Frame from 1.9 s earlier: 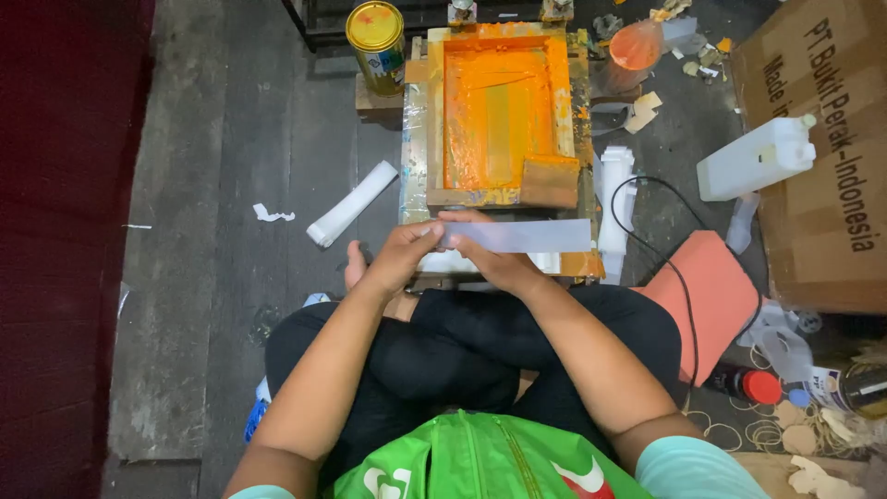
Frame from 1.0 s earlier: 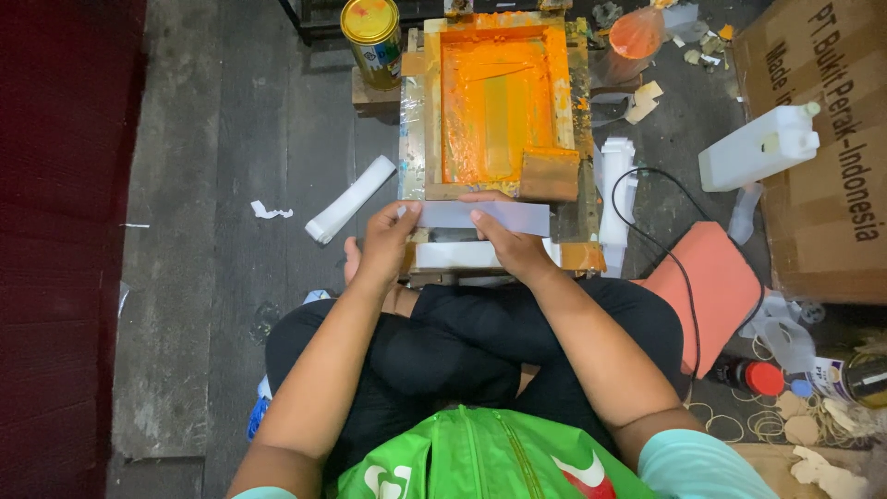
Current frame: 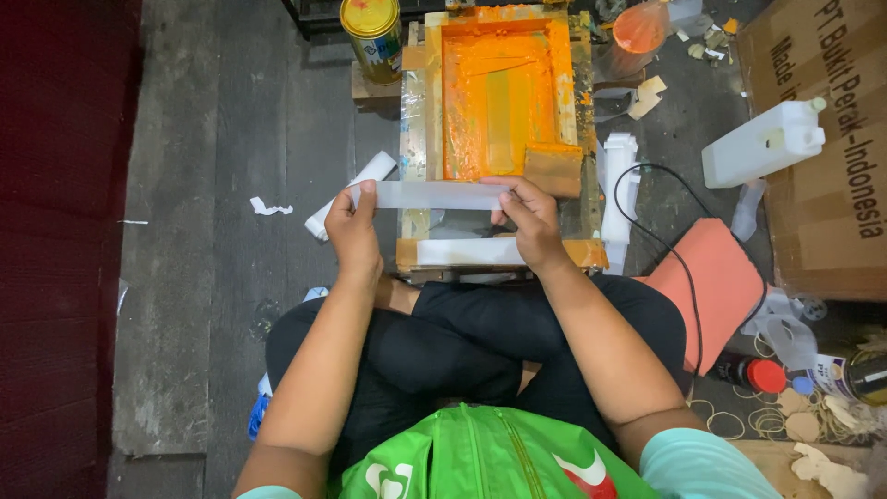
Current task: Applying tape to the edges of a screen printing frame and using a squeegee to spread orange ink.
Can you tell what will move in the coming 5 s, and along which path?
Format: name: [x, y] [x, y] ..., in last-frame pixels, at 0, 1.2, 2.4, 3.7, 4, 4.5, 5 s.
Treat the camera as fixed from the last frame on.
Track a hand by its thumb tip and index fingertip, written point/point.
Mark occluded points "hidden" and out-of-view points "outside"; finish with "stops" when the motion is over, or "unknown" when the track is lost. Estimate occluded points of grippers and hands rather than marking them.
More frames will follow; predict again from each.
translucent white plastic strip: [431, 195] [396, 220] [445, 188] [465, 182] [471, 181] [480, 185] [517, 210]
left hand: [367, 184]/[374, 192] [452, 219]/[451, 204] [387, 186]/[389, 179] [401, 207]/[401, 182] [397, 221]/[403, 179] [409, 204]/[407, 182] [441, 223]/[442, 198]
right hand: [504, 193]/[487, 180] [467, 225]/[452, 209] [519, 189]/[508, 179] [523, 178]/[530, 163] [527, 177]/[537, 161] [512, 187]/[513, 165] [473, 212]/[465, 191]

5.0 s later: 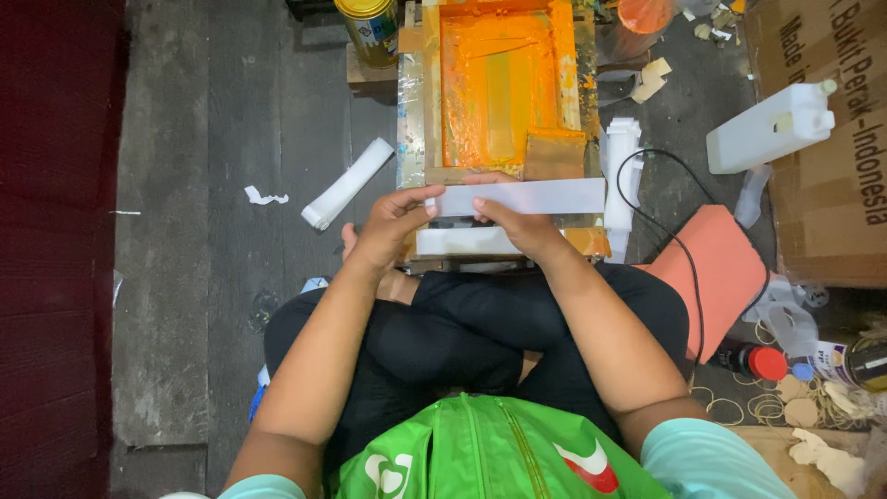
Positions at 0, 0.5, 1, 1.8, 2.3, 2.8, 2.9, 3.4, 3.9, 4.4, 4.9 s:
translucent white plastic strip: [517, 197] [533, 204] [516, 200] [455, 195] [426, 189] [418, 183] [423, 185] [413, 195] [415, 203] [406, 195] [415, 186]
left hand: [439, 211]/[440, 185] [451, 219]/[456, 194] [442, 202]/[443, 191] [399, 183]/[390, 175] [369, 176]/[347, 165] [359, 168]/[336, 155] [355, 166]/[345, 151] [441, 200]/[443, 175] [455, 214]/[436, 184] [437, 200]/[421, 180] [406, 175]/[403, 166]
right hand: [472, 199]/[464, 178] [467, 210]/[455, 192] [472, 204]/[459, 186] [478, 198]/[468, 176] [480, 197]/[469, 172] [485, 192]/[471, 174] [489, 190]/[476, 171] [472, 206]/[468, 188] [464, 218]/[457, 210] [466, 213]/[462, 205] [478, 204]/[475, 193]

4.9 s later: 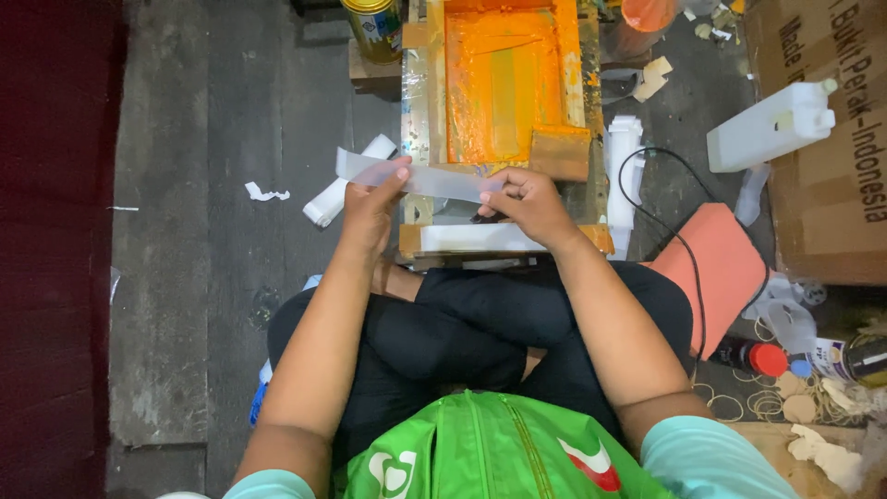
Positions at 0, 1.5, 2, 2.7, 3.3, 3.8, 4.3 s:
translucent white plastic strip: [419, 180] [339, 143] [362, 170] [368, 169] [372, 173] [358, 178] [354, 171]
left hand: [410, 168]/[407, 160] [301, 187]/[319, 177] [321, 189]/[331, 189] [356, 207]/[331, 183] [356, 211]/[340, 190] [360, 194]/[324, 182] [346, 176]/[302, 148]
right hand: [482, 198]/[479, 188] [367, 103]/[352, 86] [396, 135]/[394, 125] [393, 154]/[385, 125] [396, 155]/[387, 135] [378, 153]/[367, 131] [391, 207]/[366, 178]

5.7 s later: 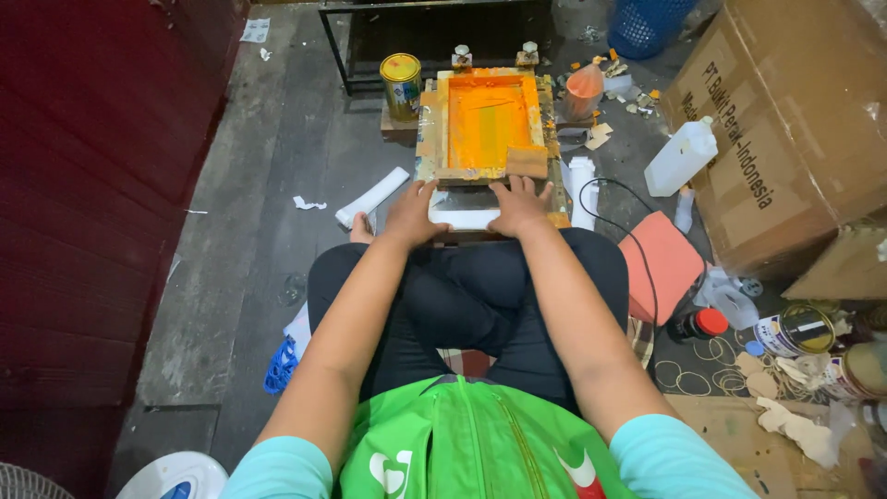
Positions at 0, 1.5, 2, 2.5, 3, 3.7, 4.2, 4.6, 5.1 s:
left hand: [450, 226]/[436, 180] [454, 236]/[461, 205] [449, 232]/[457, 212] [450, 233]/[454, 212] [450, 230]/[454, 211] [449, 230]/[455, 212] stops
right hand: [487, 225]/[492, 185] [508, 227]/[503, 203] [515, 231]/[510, 214] stops

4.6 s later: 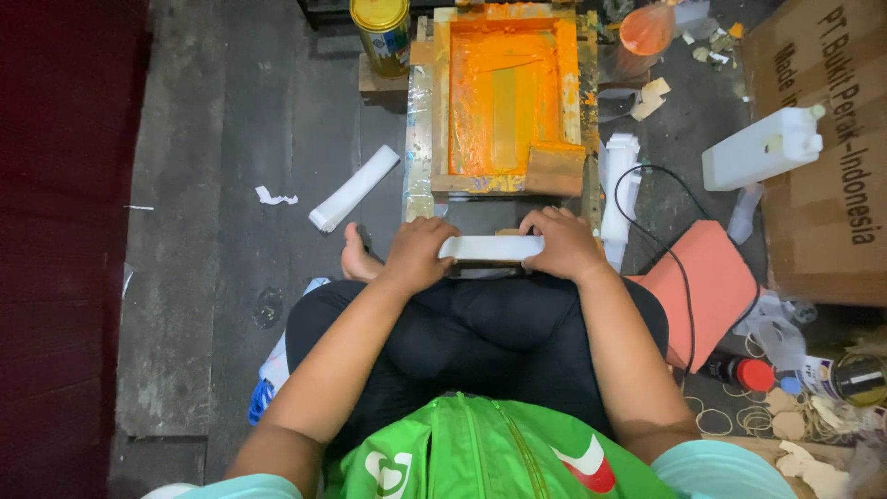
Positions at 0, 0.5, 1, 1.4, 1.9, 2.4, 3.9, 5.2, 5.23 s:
left hand: [451, 261]/[457, 236] [461, 260]/[460, 236] [456, 259]/[457, 237] [456, 259]/[456, 233] [455, 259]/[456, 233] [452, 257]/[456, 233] [436, 236]/[435, 209] stops
right hand: [525, 263]/[526, 237] [523, 262]/[524, 235] [521, 259]/[525, 230] [521, 257]/[523, 230] [521, 257]/[522, 229] [522, 256]/[522, 228] [528, 242]/[534, 216] [466, 228]/[460, 220] [465, 231]/[459, 220]

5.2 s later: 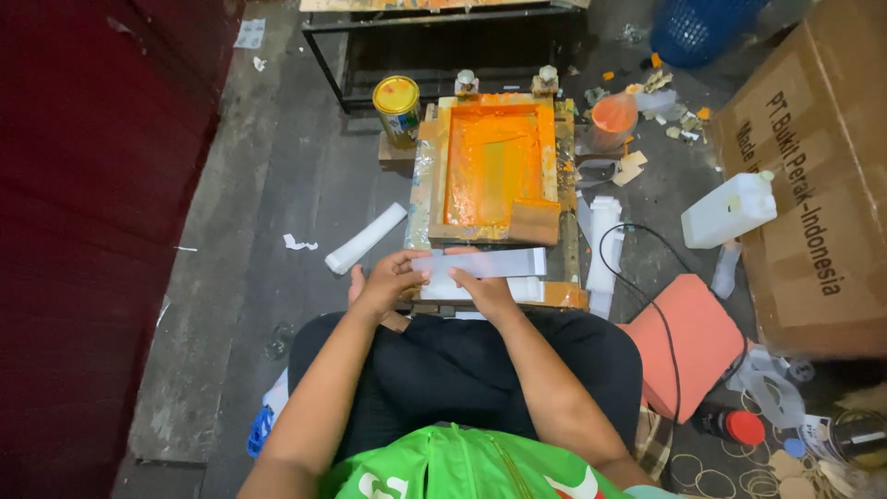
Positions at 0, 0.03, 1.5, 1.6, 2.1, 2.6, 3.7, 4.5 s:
translucent white plastic strip: [478, 263] [479, 264] [481, 273] [479, 273] [444, 257] [427, 247] [435, 255] [441, 251]
left hand: [430, 276]/[429, 257] [430, 276]/[429, 257] [433, 270]/[430, 264] [427, 267]/[425, 259] [397, 248]/[394, 241] [360, 230]/[378, 220] [429, 249]/[434, 238] [386, 233]/[381, 232]
right hand: [450, 267]/[445, 260] [448, 269]/[444, 261] [460, 268]/[452, 256] [465, 266]/[457, 254] [470, 262]/[465, 247] [474, 257]/[469, 243] [477, 261]/[473, 251] [492, 258]/[490, 248]

